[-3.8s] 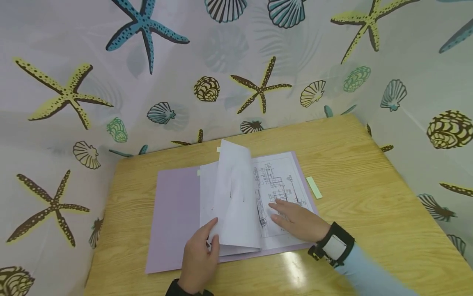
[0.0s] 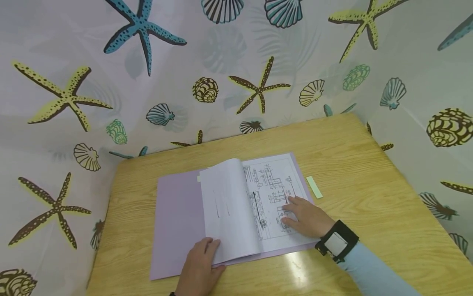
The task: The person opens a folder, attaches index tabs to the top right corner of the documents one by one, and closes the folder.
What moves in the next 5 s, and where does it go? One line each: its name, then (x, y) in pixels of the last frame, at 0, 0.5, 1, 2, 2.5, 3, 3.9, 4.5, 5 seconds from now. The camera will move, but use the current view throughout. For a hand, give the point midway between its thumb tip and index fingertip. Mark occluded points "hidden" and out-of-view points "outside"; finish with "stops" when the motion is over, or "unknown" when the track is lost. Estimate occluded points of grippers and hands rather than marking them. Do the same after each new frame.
pale green index tab pad: (314, 187) (314, 187) (314, 186) (313, 185) (307, 183) (277, 196) (262, 212) (263, 214) (265, 216)
left hand: (226, 248) (228, 247) (230, 238) (267, 223) (261, 217) (261, 205) (264, 203) (264, 203) (265, 209)
right hand: (282, 210) (283, 205) (310, 186) (315, 192) (308, 188) (280, 202) (269, 216) (270, 211) (271, 207)

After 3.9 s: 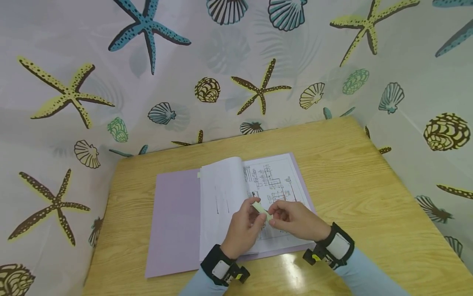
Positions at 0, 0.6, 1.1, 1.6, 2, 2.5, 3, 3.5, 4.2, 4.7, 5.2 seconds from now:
pale green index tab pad: (262, 211) (264, 214) (265, 215) (267, 221) (267, 221) (265, 215) (267, 214) (268, 216) (283, 204) (306, 186) (319, 185)
left hand: (264, 202) (264, 203) (265, 209) (270, 215) (269, 215) (264, 209) (267, 208) (263, 211) (255, 209) stops
right hand: (269, 215) (270, 211) (271, 207) (270, 207) (269, 204) (267, 211) (268, 211) (266, 211) (279, 200) (308, 182) (317, 183)

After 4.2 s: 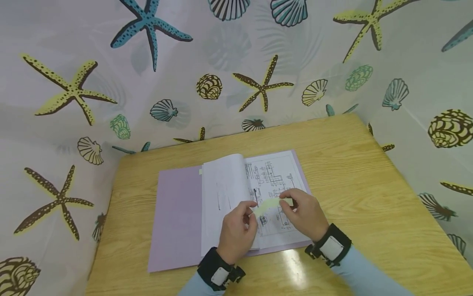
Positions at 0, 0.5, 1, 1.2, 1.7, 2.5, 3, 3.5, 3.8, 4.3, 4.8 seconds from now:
pale green index tab pad: (285, 201) (307, 183) (321, 182) (321, 184) (318, 188) (315, 185) (317, 188) stops
single pale green index tab: (266, 206) (260, 208) (260, 208) (259, 208) (260, 209) (259, 209) (261, 209) (261, 215) (262, 215) (271, 216) (272, 215)
left hand: (256, 206) (253, 205) (253, 206) (253, 206) (252, 207) (252, 207) (254, 206) (258, 204) (264, 206) (266, 214) (265, 211)
right hand: (280, 197) (310, 179) (319, 180) (320, 184) (319, 192) (315, 185) (274, 209) (260, 213) (263, 213) (267, 211) (268, 209)

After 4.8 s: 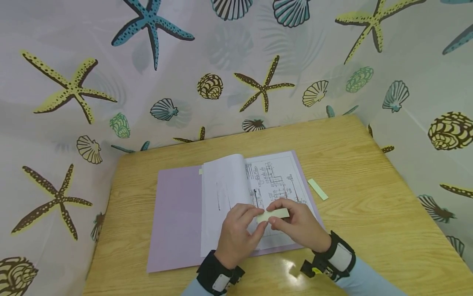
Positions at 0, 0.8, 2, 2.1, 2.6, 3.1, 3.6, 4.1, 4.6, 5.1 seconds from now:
single pale green index tab: (273, 215) (296, 167) (288, 158) (288, 158) (287, 158) (286, 159) (287, 160) hidden hidden hidden
left hand: (265, 212) (282, 233) (282, 237) stops
right hand: (268, 210) (288, 165) (283, 158) (283, 158) (282, 158) (283, 159) (290, 154) (287, 156) stops

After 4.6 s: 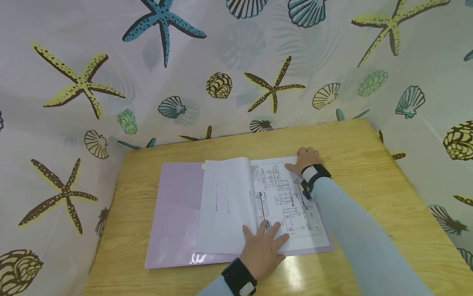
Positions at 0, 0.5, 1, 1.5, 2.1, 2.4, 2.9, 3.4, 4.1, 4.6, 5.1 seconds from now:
single pale green index tab: hidden hidden hidden (294, 165) (293, 165) (295, 165) (299, 165) (304, 166) stops
right hand: (292, 159) (293, 157) (293, 157) (296, 158) (296, 157) (293, 157) (293, 159) (293, 162) (301, 215) (309, 214) (308, 213)

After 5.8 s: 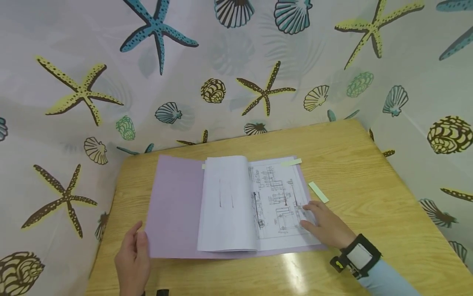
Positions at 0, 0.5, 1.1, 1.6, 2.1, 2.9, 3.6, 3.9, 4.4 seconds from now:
purple folder: (182, 207) (179, 205) (214, 205) (248, 199) (251, 205) stops
left hand: (148, 222) (151, 223) (216, 227) (242, 222) (242, 227) (227, 206) stops
right hand: (300, 211) (292, 208) (288, 202) (290, 196) (278, 209) stops

